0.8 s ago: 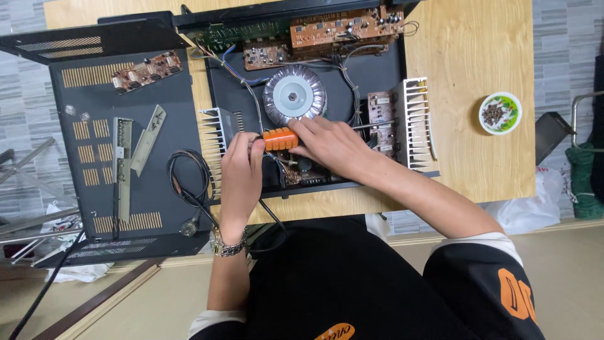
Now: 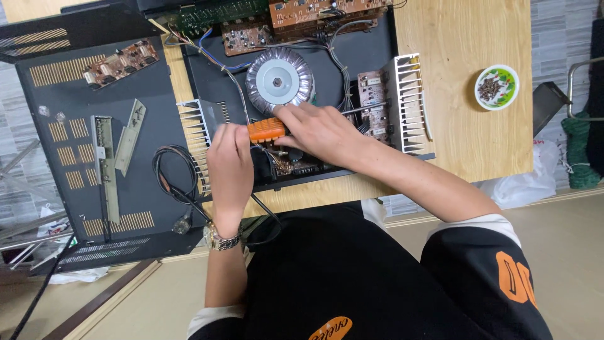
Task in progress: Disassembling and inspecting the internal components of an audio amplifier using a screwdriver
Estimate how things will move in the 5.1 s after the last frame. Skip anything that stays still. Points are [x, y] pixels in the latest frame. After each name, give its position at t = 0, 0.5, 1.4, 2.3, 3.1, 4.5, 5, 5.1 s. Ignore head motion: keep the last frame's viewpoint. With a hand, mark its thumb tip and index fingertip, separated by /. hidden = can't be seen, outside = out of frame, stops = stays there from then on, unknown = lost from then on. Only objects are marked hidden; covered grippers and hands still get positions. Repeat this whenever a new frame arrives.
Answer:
left hand: [242, 127]/[249, 129] [245, 128]/[250, 132] [259, 139]/[256, 133] [256, 146]/[253, 133] [260, 151]/[256, 128] [260, 147]/[254, 132] [256, 136]/[259, 139] [264, 146]/[256, 127]
right hand: [274, 140]/[277, 114] [279, 142]/[280, 116] [293, 144]/[277, 118] [293, 142]/[279, 120] [292, 141]/[286, 125] stops

